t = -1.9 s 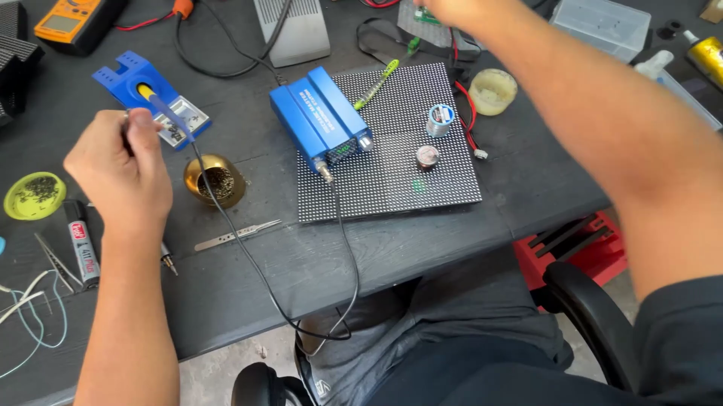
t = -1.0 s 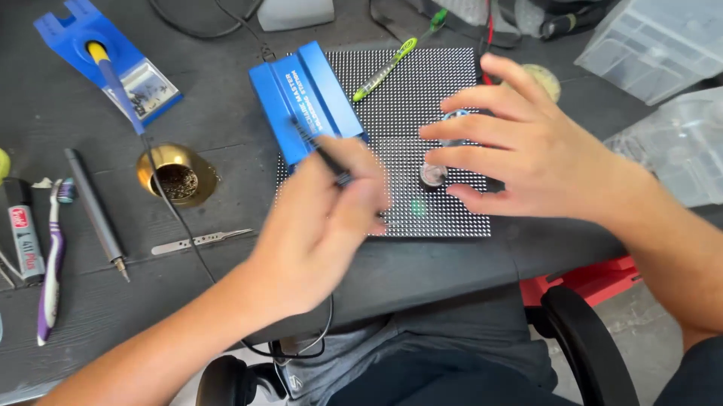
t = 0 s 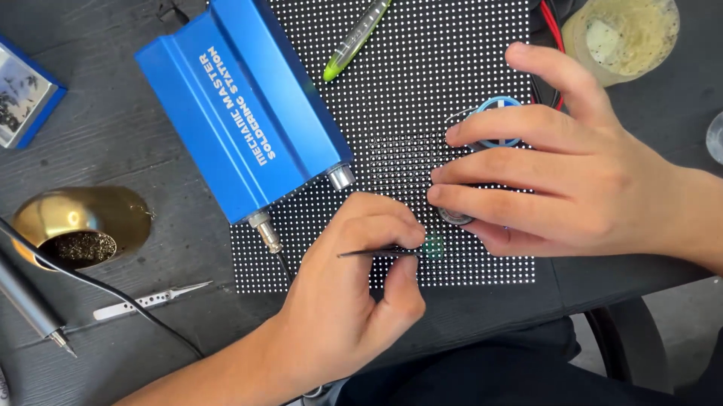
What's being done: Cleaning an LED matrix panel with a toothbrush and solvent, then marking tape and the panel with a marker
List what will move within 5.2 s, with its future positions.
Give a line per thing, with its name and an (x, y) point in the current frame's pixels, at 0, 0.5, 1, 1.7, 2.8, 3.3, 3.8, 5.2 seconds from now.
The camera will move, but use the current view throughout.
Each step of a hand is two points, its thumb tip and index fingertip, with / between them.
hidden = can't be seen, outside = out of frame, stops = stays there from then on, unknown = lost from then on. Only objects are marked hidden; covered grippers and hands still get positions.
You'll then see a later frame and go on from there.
black tweezers: (382, 251) (392, 247) (395, 245) (394, 250) (413, 259) (470, 375) (536, 355) hidden
left hand: (406, 257)/(412, 233) (415, 246)/(426, 226) (425, 239)/(435, 223) (422, 237)/(434, 223) (433, 251)/(445, 231) (464, 360)/(474, 333) outside/(347, 382) unknown
right hand: (470, 226)/(440, 194) (477, 224)/(445, 191) (487, 214)/(455, 188) (499, 213)/(452, 186) (504, 230)/(469, 202) (482, 352)/(507, 357) (518, 317)/(528, 321) unknown

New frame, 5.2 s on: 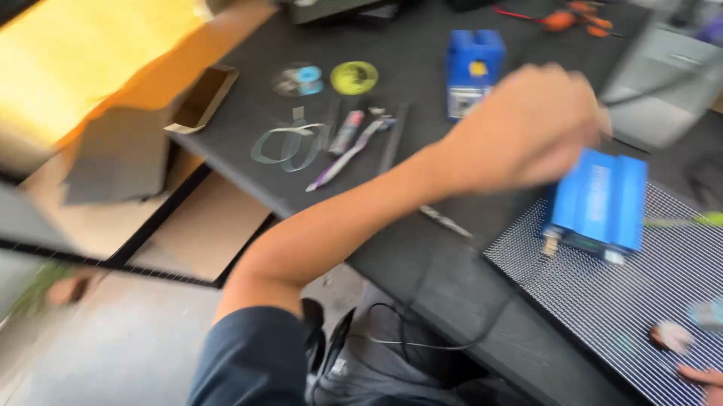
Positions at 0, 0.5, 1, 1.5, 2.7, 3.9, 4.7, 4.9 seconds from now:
black tweezers: hidden outside outside outside (719, 395) (716, 398) (719, 403) (719, 403)
left hand: (591, 147)/(606, 135) (640, 353)/(627, 348) (626, 321)/(637, 328) (633, 320)/(637, 324) (637, 323)/(638, 323) (641, 326)/(643, 325) stops

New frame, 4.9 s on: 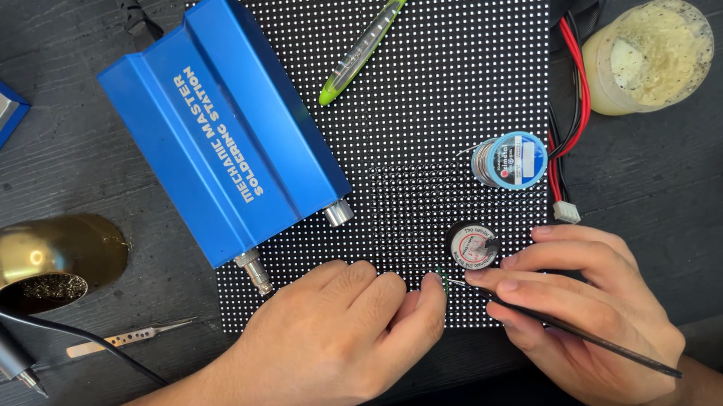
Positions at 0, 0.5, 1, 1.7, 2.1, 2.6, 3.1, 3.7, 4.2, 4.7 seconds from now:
left hand: (423, 296)/(428, 282) (431, 294)/(438, 282) (444, 295)/(448, 286) stops
right hand: (494, 302)/(506, 289) (496, 305)/(512, 290) (503, 308)/(514, 294) (503, 310)/(515, 297) stops

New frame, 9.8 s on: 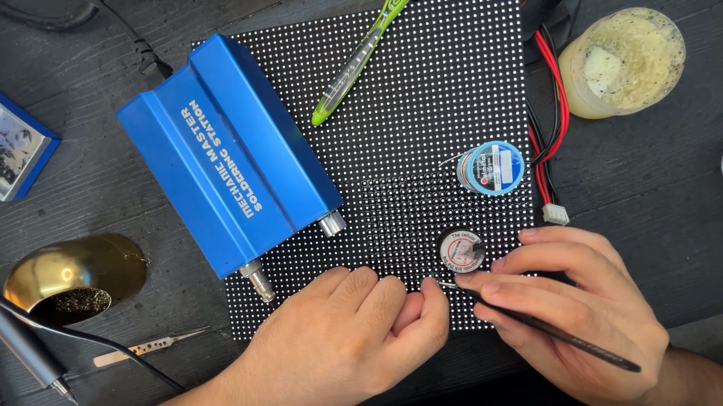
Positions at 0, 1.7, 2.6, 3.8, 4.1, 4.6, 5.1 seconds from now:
black tweezers: (537, 323) (537, 325) (536, 328) (560, 322) (573, 320) (669, 325) (619, 336)
left hand: (418, 291)/(428, 287) (420, 292)/(428, 287) (416, 292)/(426, 289) (421, 294)/(428, 287) (421, 297)/(430, 287) (405, 307)/(419, 296) (357, 367)/(378, 379)
right hand: (481, 306)/(491, 290) (484, 309)/(491, 292) (484, 311)/(489, 294) (497, 307)/(505, 287) (508, 304)/(514, 279) (615, 313)/(640, 292) (626, 330)/(586, 312)

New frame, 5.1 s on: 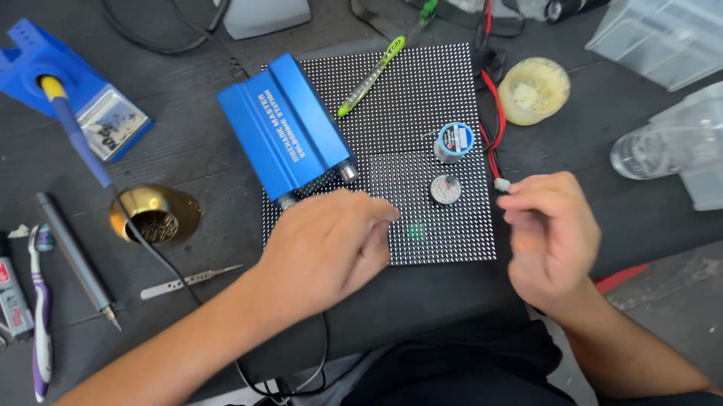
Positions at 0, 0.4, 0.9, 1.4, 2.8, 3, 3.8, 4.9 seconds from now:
black tweezers: (525, 214) (496, 260) (536, 258) (581, 251) (630, 284) (571, 274) (394, 244) (387, 243)
small copper wire spool with white label: (445, 188) (445, 188) (492, 176) (533, 163) stops
left hand: (373, 219)/(385, 217) (389, 259)/(389, 266) (384, 279)/(388, 283) (408, 305)/(412, 302) unknown
right hand: (528, 209)/(507, 204) (461, 228)/(462, 206) (497, 226)/(507, 218) (554, 260)/(564, 231) (618, 278)/(589, 260) (588, 277)/(562, 222) (446, 262)/(458, 204) (437, 262)/(447, 211)

